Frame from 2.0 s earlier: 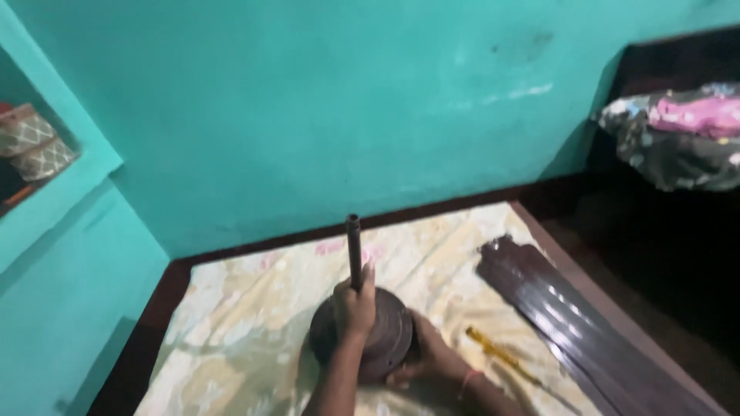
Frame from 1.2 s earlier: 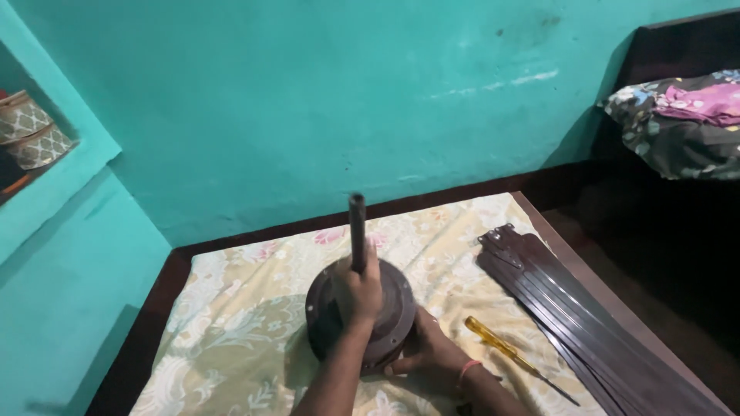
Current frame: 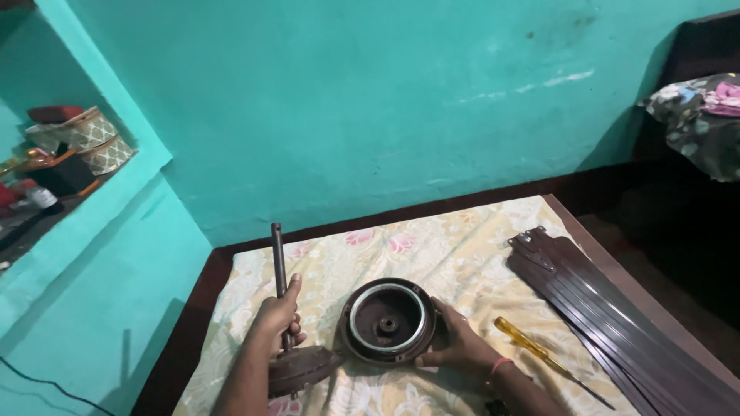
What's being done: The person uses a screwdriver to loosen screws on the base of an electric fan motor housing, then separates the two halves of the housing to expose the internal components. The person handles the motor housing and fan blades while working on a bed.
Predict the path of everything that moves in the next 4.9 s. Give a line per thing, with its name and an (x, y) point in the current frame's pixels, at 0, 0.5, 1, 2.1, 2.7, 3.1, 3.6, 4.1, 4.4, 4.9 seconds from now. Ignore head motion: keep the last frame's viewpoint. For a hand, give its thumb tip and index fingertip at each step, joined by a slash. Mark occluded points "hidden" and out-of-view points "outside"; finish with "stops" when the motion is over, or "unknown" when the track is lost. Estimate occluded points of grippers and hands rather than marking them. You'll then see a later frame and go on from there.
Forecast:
dark brown fan motor half with stator and shaft: (294, 367) (296, 354) (292, 377) (299, 334) (287, 326) (287, 322) (284, 319) (281, 324) stops
dark brown motor housing bowl with silver ring: (387, 321) (389, 324) (388, 320) (394, 313) (383, 319) (382, 318) (381, 316) (382, 318) (384, 317) (409, 319)
left hand: (298, 275)/(297, 309) (308, 275)/(290, 307) (299, 296)/(283, 319) (277, 302)/(276, 313) (265, 284)/(266, 283) (237, 287)/(244, 283) (224, 300)/(233, 292) (234, 318)/(219, 303) (344, 351)/(338, 333) (385, 348)/(375, 332)
right hand: (420, 363)/(429, 297) (424, 364)/(431, 299) (412, 365)/(434, 292) (322, 327)/(319, 318) (362, 340)/(368, 313) (384, 334)/(414, 291) (397, 327)/(429, 290) (404, 328)/(427, 291) (410, 323)/(430, 290) (440, 316)/(453, 280)

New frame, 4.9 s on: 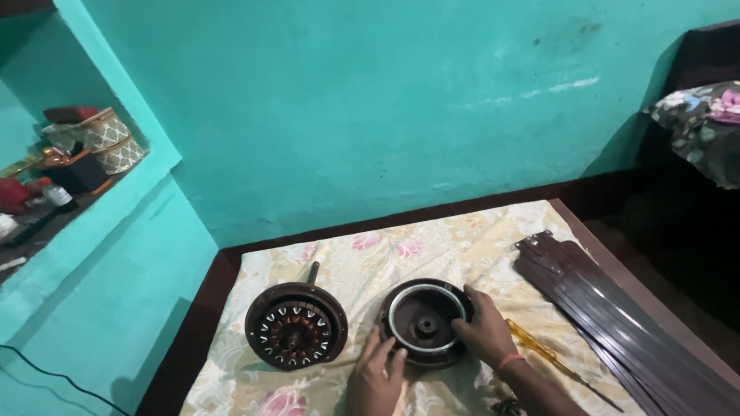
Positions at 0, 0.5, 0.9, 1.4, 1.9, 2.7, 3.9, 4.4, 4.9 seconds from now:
left hand: (401, 352)/(390, 336) (388, 341)/(380, 324) (425, 305)/(416, 284) (427, 307)/(414, 288) (419, 321)/(393, 301) (448, 340)/(428, 311) (399, 310)/(395, 298) (421, 360)/(412, 337) (398, 382)/(396, 345)
right hand: (455, 320)/(467, 284) (453, 333)/(461, 293) (426, 311)/(424, 284) (430, 317)/(428, 289) (445, 316)/(450, 287) (439, 332)/(441, 295) (457, 310)/(449, 291) (443, 346)/(441, 332) (417, 378)/(403, 354)

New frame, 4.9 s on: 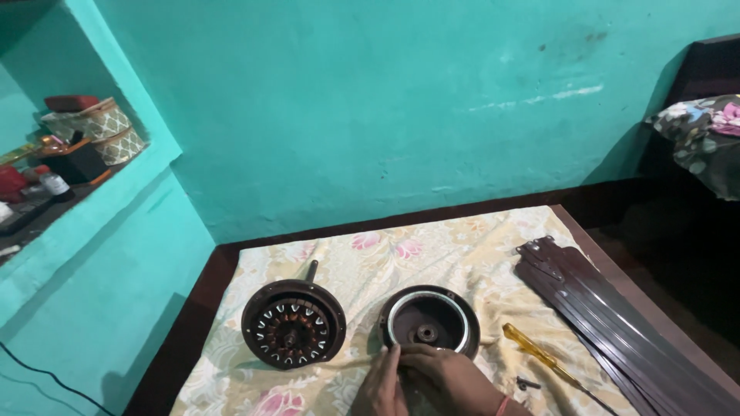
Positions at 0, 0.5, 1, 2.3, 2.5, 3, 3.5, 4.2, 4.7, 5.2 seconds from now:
dark brown fan motor half with stator and shaft: (294, 324) (294, 324) (294, 324) (290, 319) (289, 319) (297, 319) (300, 321) (302, 358) (311, 374) (328, 386)
left hand: (392, 380)/(392, 344) (392, 381)/(390, 357) (452, 327)/(419, 288) (289, 308)/(247, 288) (272, 320)/(235, 314) (265, 345)/(262, 342) (239, 331)/(257, 335) (267, 343)/(289, 350) (295, 340)/(304, 351) (314, 358)/(317, 366)
right hand: (412, 377)/(399, 353) (412, 383)/(397, 352) (430, 325)/(431, 290) (309, 340)/(332, 278) (318, 348)/(337, 283) (334, 344)/(336, 312) (336, 300)/(332, 296) (341, 319)/(336, 327) (350, 349)/(340, 339) (462, 300)/(462, 286)

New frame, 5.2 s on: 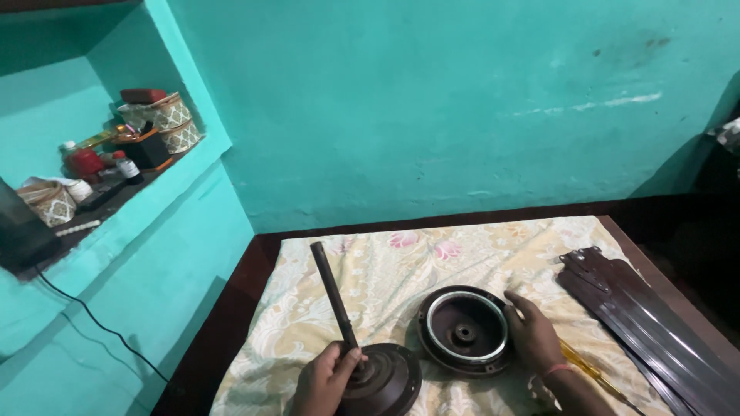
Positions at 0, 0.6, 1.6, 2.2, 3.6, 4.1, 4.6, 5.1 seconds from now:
dark brown fan motor half with stator and shaft: (370, 379) (369, 378) (371, 383) (371, 382) (465, 321) (472, 324) stops
dark brown motor housing bowl with silver ring: (466, 330) (463, 330) (464, 334) (461, 328) (478, 363) stops
left hand: (357, 350)/(359, 358) (359, 352)/(358, 350) (364, 359)/(361, 353) (359, 365)/(356, 359) (469, 295)/(461, 301) (479, 298)/(468, 305) stops
right hand: (507, 308)/(508, 294) (508, 339)/(519, 343) (525, 330)/(513, 330) (515, 322)/(505, 313) (532, 339)/(519, 326) (533, 340)/(523, 324) stops

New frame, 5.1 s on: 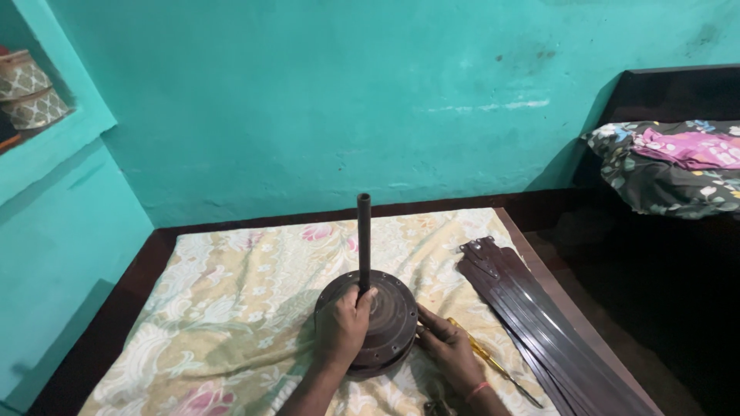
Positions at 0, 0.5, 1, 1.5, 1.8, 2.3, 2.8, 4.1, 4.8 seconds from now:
yellow-handled screwdriver: (491, 361) (491, 361) (491, 361) (491, 361) (491, 361) (491, 361) (491, 361) (491, 361) (483, 328)
left hand: (373, 292)/(364, 299) (374, 295)/(366, 301) (373, 296)/(366, 299) (373, 298)/(365, 301) (373, 298)/(363, 299) (355, 329)/(335, 307) (355, 330)/(335, 310) (356, 330)/(336, 310) (383, 337)/(377, 323)
right hand: (422, 329)/(415, 307) (421, 330)/(413, 308) (421, 333)/(417, 309) (424, 336)/(414, 312) (423, 335)/(413, 312) (425, 330)/(415, 315) (425, 326)/(416, 316) (423, 319)/(415, 324) (465, 325)/(470, 314)

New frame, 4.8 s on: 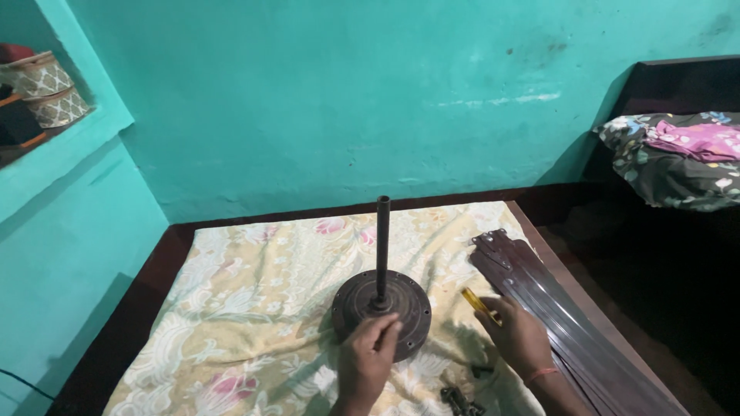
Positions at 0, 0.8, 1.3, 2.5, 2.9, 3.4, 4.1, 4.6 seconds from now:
yellow-handled screwdriver: (495, 318) (418, 272) (425, 280) (431, 275) (430, 278) stops
left hand: (397, 325)/(392, 312) (414, 256)/(402, 228) (425, 264)/(418, 235) (435, 265)/(433, 230) (436, 277)/(431, 237) (425, 275)/(418, 241) stops
right hand: (477, 315)/(481, 304) (442, 319)/(436, 310) (434, 327)/(428, 312) stops

